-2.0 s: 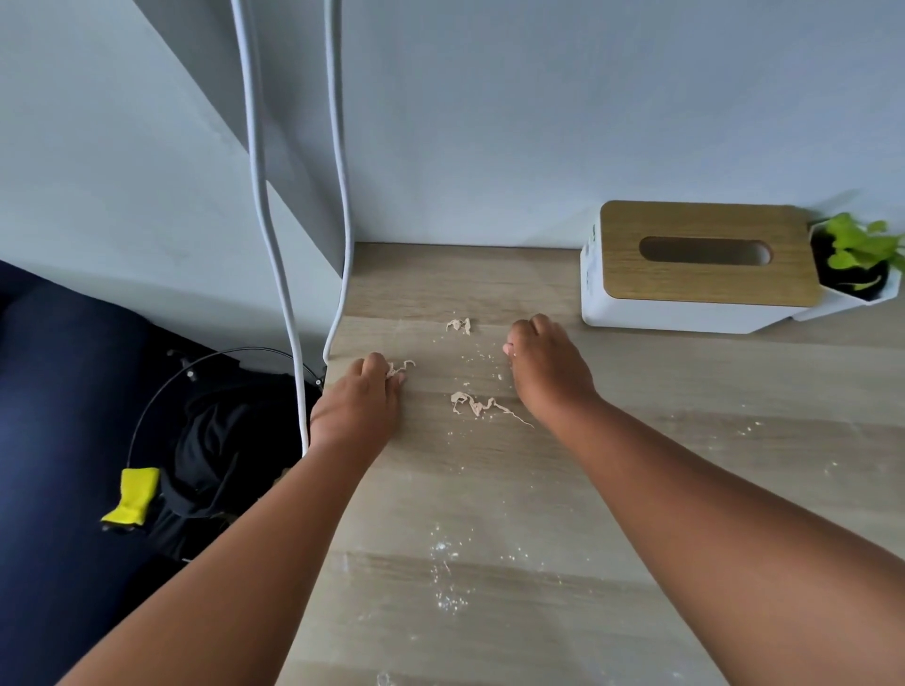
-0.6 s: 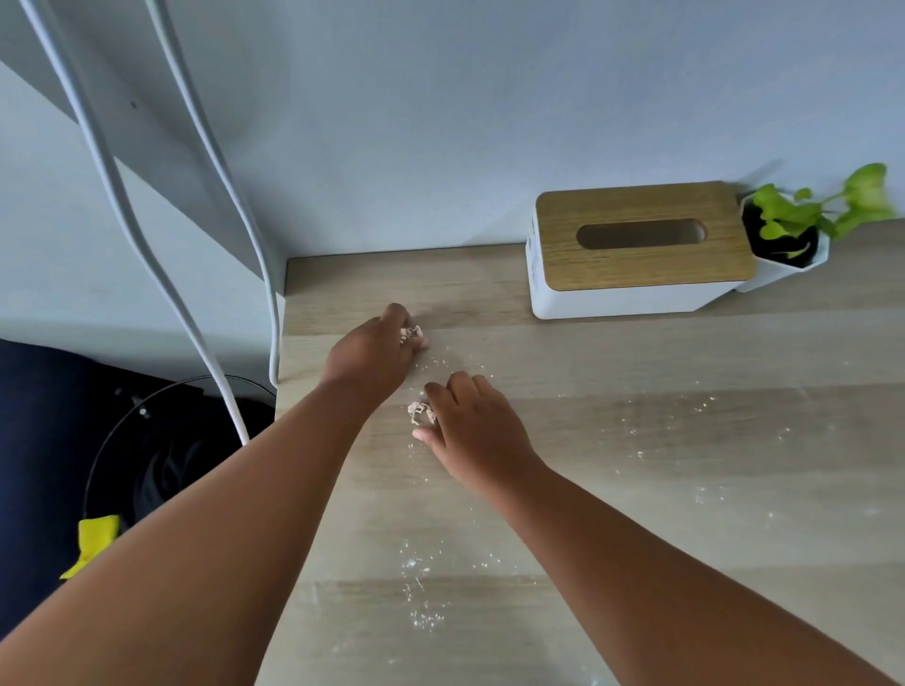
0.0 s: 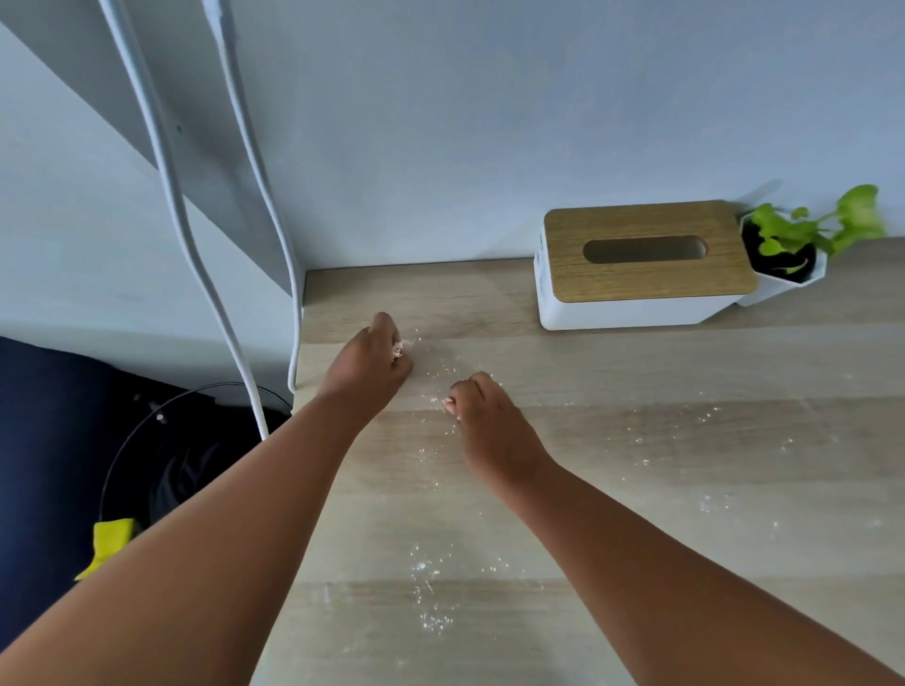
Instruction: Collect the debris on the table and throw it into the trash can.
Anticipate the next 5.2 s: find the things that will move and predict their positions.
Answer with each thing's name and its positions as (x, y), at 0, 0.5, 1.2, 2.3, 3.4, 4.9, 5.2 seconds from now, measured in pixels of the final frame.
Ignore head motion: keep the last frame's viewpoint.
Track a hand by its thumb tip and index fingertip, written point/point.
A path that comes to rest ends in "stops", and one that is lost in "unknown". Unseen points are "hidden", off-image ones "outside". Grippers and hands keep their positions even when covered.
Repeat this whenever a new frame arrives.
beige paper scraps: (397, 349) (398, 417) hidden outside hidden outside outside
beige paper scraps: (448, 403) (522, 421) (652, 530) hidden hidden hidden hidden
left hand: (398, 351)/(388, 345) (396, 411)/(404, 412) (499, 476)/(494, 515) outside outside outside outside
right hand: (462, 405)/(455, 404) (528, 425)/(519, 422) (650, 532)/(633, 540) outside outside outside outside

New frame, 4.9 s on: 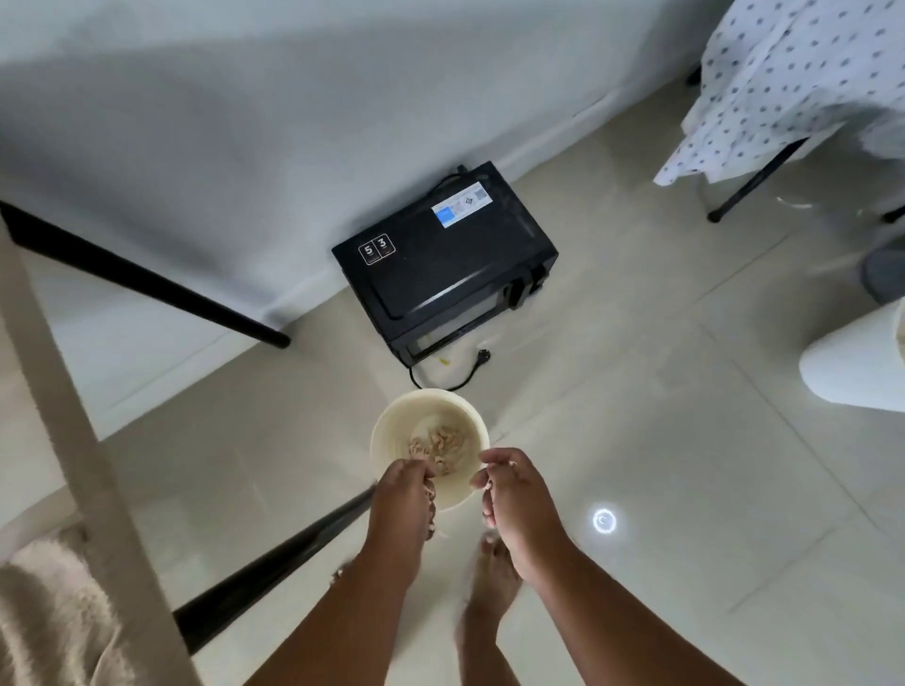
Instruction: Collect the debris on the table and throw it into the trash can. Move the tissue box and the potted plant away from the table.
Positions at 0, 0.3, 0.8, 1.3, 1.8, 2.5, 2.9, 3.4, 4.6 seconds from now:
beige paper scraps: (430, 495) (430, 472) (421, 463) (431, 457) (431, 457) hidden hidden hidden hidden
beige paper scraps: hidden hidden (466, 458) (445, 450) (445, 450) hidden hidden hidden hidden
left hand: (424, 469)/(438, 474) (422, 458)/(435, 459) (406, 446)/(415, 461) (405, 446)/(404, 452) (403, 475)/(409, 461) outside outside outside outside
right hand: (495, 478)/(479, 467) (480, 467)/(469, 463) (460, 465)/(455, 449) (456, 461)/(458, 435) (459, 481)/(454, 451) (74, 630)/(58, 610) outside outside outside

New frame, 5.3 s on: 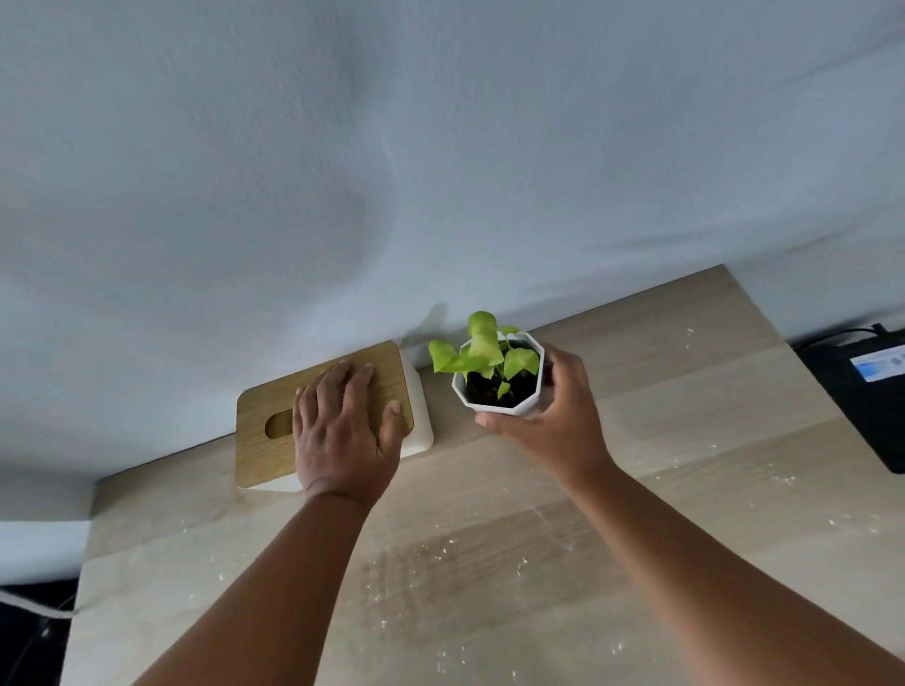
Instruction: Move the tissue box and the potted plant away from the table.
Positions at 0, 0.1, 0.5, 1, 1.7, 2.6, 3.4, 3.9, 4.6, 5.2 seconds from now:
small plant in white pot: (499, 375) (515, 372) (616, 339) (716, 307) (701, 305) stops
white tissue box with wooden lid: (331, 417) (331, 417) (331, 417) (331, 417) (331, 417) (331, 417) (330, 418) (379, 407) (536, 353) (563, 343)
left hand: (389, 404)/(363, 374) (388, 404)/(362, 373) (391, 405)/(363, 374) (391, 405)/(363, 375) (389, 404)/(363, 373) (332, 427)/(306, 369) (269, 479)/(232, 441) (323, 470)/(279, 433) (489, 413)/(449, 372) (520, 398)/(480, 359)
right hand: (483, 424)/(520, 344) (499, 419)/(538, 341) (587, 380)/(652, 320) (679, 335)/(754, 294) (669, 340)/(731, 292) (400, 445)/(454, 385) (357, 455)/(395, 395) (421, 445)/(455, 379) (598, 386)/(636, 320) (627, 370)/(670, 305)

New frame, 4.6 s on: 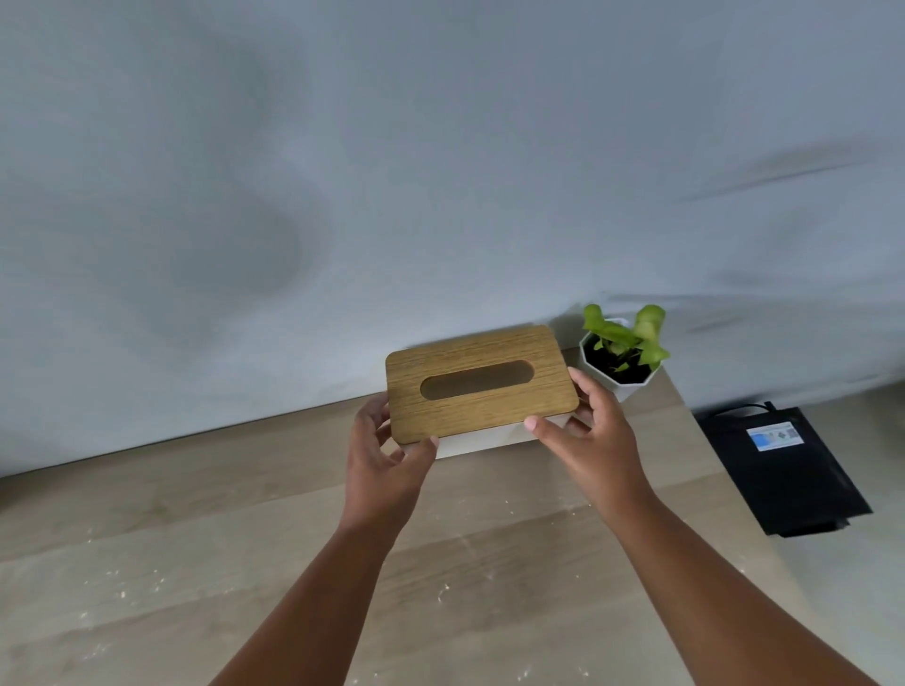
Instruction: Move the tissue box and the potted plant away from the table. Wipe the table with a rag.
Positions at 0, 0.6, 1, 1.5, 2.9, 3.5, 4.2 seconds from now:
white tissue box with wooden lid: (479, 389) (503, 382) stops
left hand: (430, 438)/(398, 396) (460, 427)/(428, 387) (464, 426)/(429, 386) (459, 429)/(414, 394) outside outside outside
right hand: (528, 422)/(566, 369) (554, 411)/(592, 359) (556, 408)/(592, 363) (563, 417)/(601, 367) outside outside outside/(748, 651)

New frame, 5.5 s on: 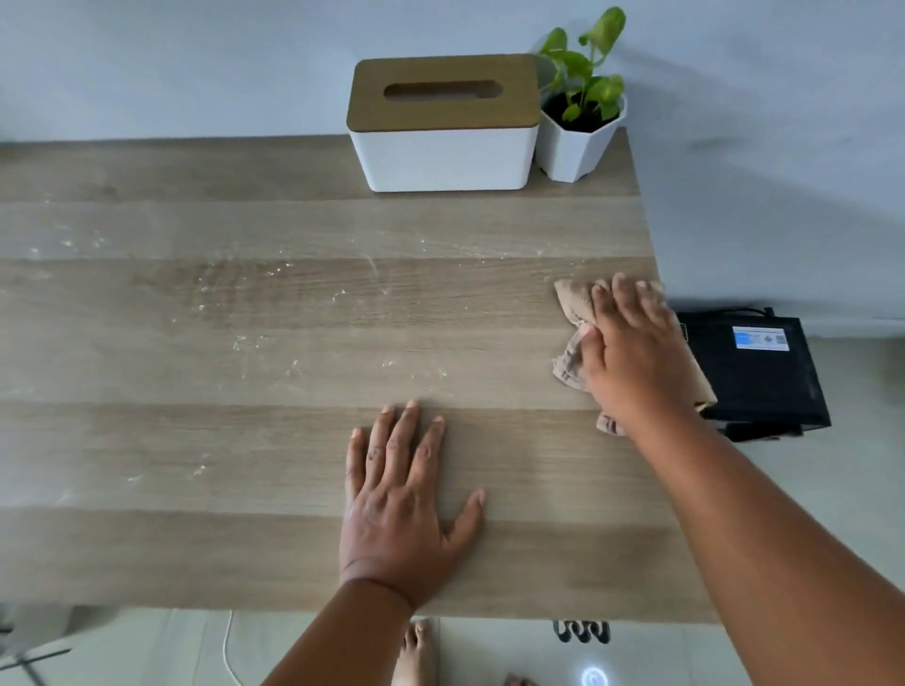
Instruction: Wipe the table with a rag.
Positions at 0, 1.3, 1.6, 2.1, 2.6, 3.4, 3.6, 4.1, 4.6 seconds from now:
beige rag: (626, 354) (545, 328) (597, 289) (543, 348) (537, 283) (551, 451) (545, 507) (539, 381) (631, 478)
left hand: (475, 491)/(433, 422) (475, 495)/(433, 424) (473, 492)/(432, 423) (475, 490)/(432, 421) (473, 490)/(432, 421) (445, 480)/(430, 422) (439, 484)/(432, 423) stops
right hand: (595, 326)/(605, 287) (503, 323)/(505, 291) (560, 270)/(575, 243) (498, 364)/(498, 320) (492, 270)/(504, 238) (498, 436)/(518, 385) (494, 524)/(491, 462) (483, 371)/(489, 328) (570, 476)/(576, 416)

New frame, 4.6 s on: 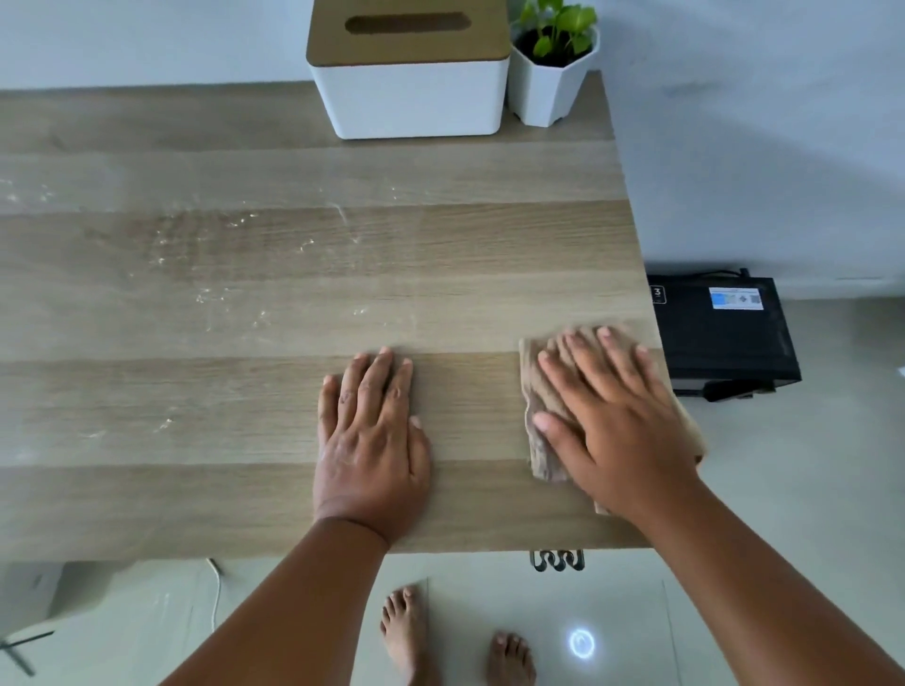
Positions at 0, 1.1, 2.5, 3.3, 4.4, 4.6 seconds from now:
beige rag: (605, 413) (479, 338) (522, 346) (488, 417) (332, 485) (321, 455)
left hand: (411, 419)/(400, 364) (409, 419)/(400, 362) (416, 418)/(403, 363) (417, 442)/(405, 363) (410, 476)/(365, 397) (389, 421)/(342, 358)
right hand: (545, 413)/(551, 357) (427, 356)/(421, 313) (460, 346)/(478, 299) (576, 423)/(555, 374) (556, 408)/(555, 370) (507, 373)/(517, 335)

